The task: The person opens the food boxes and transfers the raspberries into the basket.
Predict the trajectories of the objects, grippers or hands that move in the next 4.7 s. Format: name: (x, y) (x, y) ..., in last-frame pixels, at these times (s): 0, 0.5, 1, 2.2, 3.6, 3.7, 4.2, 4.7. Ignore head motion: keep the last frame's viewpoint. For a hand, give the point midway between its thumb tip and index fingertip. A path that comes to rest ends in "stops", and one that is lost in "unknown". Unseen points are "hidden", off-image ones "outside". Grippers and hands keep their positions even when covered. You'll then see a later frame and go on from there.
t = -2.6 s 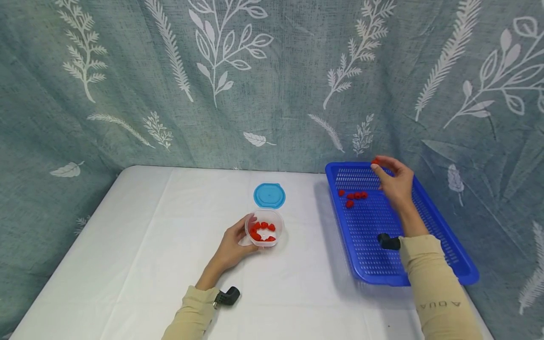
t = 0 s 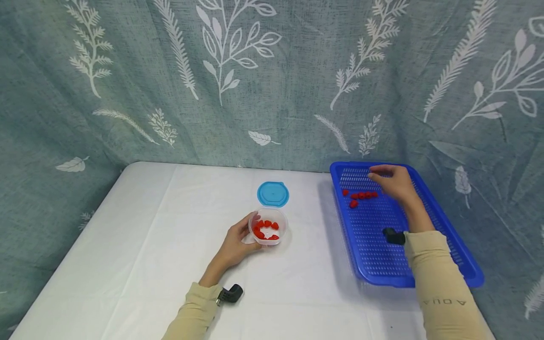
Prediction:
red raspberry: (274, 238) (274, 238) (274, 238) hidden (269, 228) (269, 229) (277, 226) (301, 207)
right hand: (371, 173) (326, 188) (281, 223) (277, 232) (273, 228) (273, 228) (279, 225) (303, 205)

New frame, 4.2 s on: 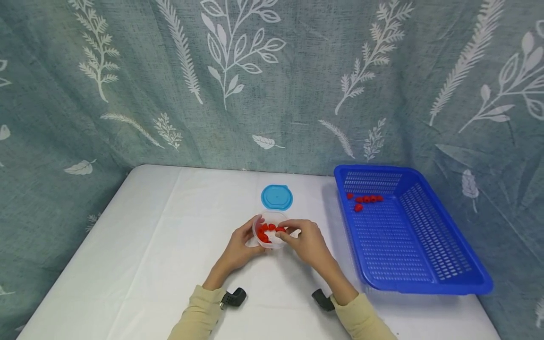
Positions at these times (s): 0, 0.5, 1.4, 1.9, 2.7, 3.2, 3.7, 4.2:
red raspberry: (280, 230) (306, 211) (380, 166) (386, 167) (370, 192) (365, 203) (366, 207) (369, 206)
right hand: (283, 229) (307, 209) (381, 164) (389, 166) (372, 191) (369, 204) stops

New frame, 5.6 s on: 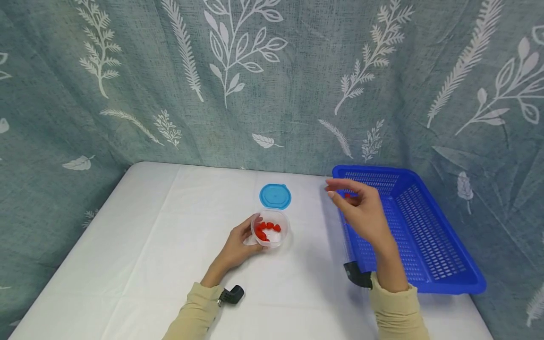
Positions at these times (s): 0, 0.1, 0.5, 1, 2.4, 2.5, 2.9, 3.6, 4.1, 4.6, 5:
right hand: (331, 189) (316, 196) (279, 228) (273, 231) (272, 236) (272, 236) (272, 234) (274, 228) (275, 230) (277, 225) (279, 228)

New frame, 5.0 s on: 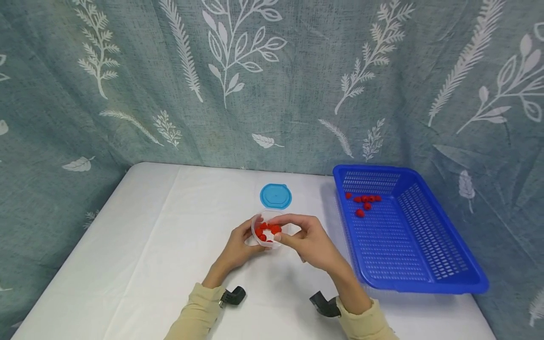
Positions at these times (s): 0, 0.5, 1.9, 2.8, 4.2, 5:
red raspberry: (275, 229) (319, 202) (351, 197) (351, 203) hidden hidden
right hand: (279, 228) (320, 203) (354, 200) (353, 204) (337, 172) (279, 223)

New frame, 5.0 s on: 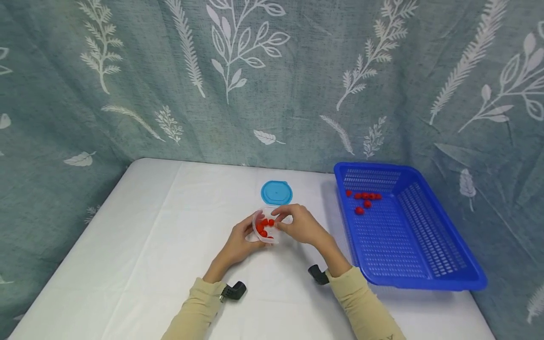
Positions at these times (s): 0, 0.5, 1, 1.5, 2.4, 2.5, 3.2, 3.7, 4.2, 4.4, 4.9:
red raspberry: hidden hidden hidden hidden hidden hidden (279, 224) (296, 218) (336, 191) (360, 176) (364, 181)
right hand: (280, 219) (276, 231) (278, 234) (279, 235) (274, 230) (273, 229) (285, 222) (301, 217) (339, 190) (360, 177) (365, 181)

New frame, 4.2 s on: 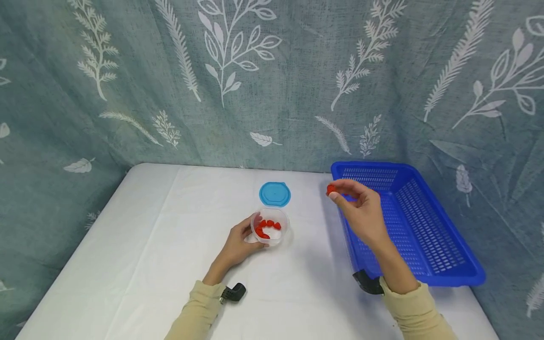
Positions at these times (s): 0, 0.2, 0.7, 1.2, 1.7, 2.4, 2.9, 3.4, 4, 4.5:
red raspberry: (331, 190) (354, 175) (360, 180) (356, 197) (353, 201) stops
right hand: (335, 189) (355, 176) (362, 180) (358, 197) (355, 199) (354, 195) (348, 163) (295, 191) (276, 221) (276, 226)

